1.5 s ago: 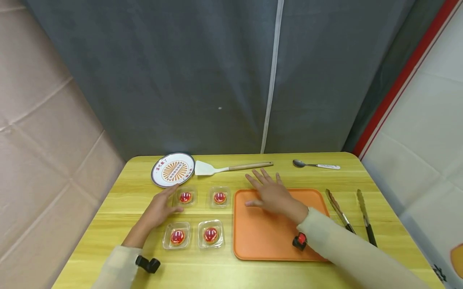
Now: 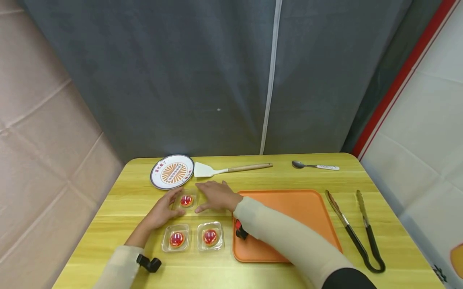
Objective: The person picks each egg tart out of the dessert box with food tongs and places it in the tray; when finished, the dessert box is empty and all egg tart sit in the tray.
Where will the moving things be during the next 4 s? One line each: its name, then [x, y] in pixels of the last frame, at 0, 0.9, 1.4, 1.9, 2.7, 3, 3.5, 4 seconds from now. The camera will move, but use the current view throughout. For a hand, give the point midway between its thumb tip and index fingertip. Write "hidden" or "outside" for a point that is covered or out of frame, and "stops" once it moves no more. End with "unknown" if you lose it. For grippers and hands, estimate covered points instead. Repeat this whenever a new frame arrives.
clear plastic box lid: [187, 200] [188, 200] [188, 201] [187, 200] [187, 200] [188, 198] [186, 194] [180, 187]
left hand: [182, 201] [184, 200] [184, 200] [184, 200] [184, 199] [184, 197] [183, 194] [178, 189]
right hand: [193, 199] [191, 200] [191, 200] [191, 199] [191, 198] [190, 197] [186, 194] [182, 188]

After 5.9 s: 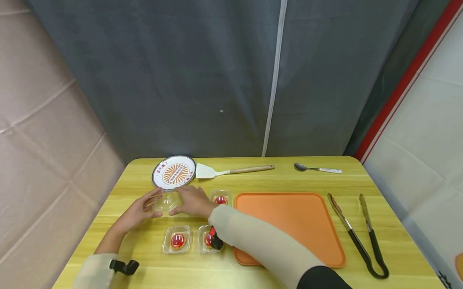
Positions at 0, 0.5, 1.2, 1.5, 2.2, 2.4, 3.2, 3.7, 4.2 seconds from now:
left hand: [159, 202] [160, 203] [159, 204] [156, 207] [165, 232] [171, 240] [176, 243] stops
right hand: [168, 202] [169, 203] [172, 202] [173, 202] [175, 231] [177, 237] [182, 243] stops

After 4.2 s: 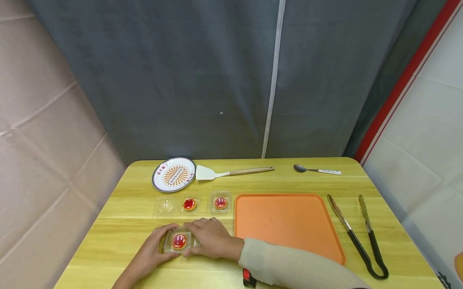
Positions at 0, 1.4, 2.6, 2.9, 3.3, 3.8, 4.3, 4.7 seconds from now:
clear plastic box lid: [179, 241] [179, 240] [175, 229] [171, 224] [176, 230] [170, 227] [159, 231] [153, 236]
left hand: [178, 243] [178, 242] [171, 226] [166, 222] [170, 228] [167, 229] [156, 232] [148, 236]
right hand: [181, 242] [180, 239] [170, 227] [175, 218] [177, 217] [173, 218] [161, 230] [154, 235]

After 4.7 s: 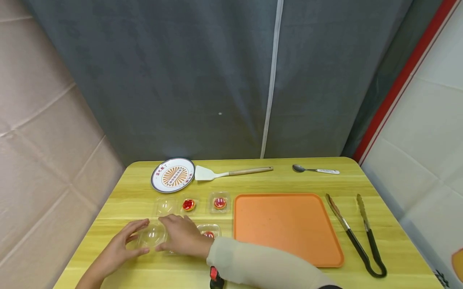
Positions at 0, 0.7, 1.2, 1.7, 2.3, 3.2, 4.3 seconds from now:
left hand: [147, 236] [148, 239] [147, 240] [150, 230] [193, 203] [214, 205] [214, 203]
right hand: [153, 235] [153, 240] [154, 238] [167, 229] [199, 214] [224, 204] [223, 203]

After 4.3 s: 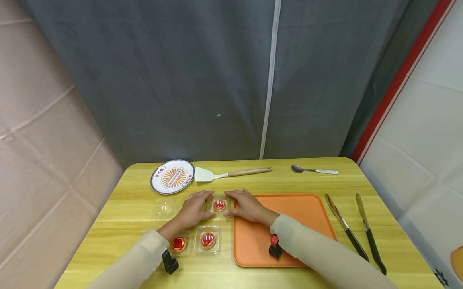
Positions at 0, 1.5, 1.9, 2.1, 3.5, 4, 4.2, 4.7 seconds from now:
clear plastic box lid: [219, 205] [224, 194] [238, 187] [241, 186] [245, 186] stops
left hand: [214, 204] [223, 190] [234, 184] [238, 184] [213, 199] [200, 229] [200, 234] [203, 242]
right hand: [223, 204] [232, 187] [242, 182] [245, 182] [248, 186] [226, 217] [217, 230] [211, 243]

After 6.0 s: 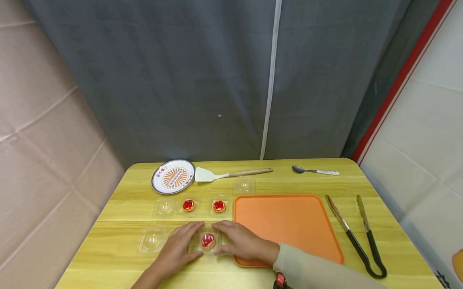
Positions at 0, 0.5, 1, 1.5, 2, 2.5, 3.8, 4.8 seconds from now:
clear plastic box lid: [208, 240] [208, 239] [210, 231] [221, 216] [237, 200] [266, 187] [283, 184] [282, 184]
left hand: [202, 240] [204, 241] [206, 228] [217, 217] [232, 200] [264, 185] [277, 179] [203, 193]
right hand: [211, 240] [211, 238] [210, 229] [228, 209] [246, 199] [274, 186] [294, 181] [356, 210]

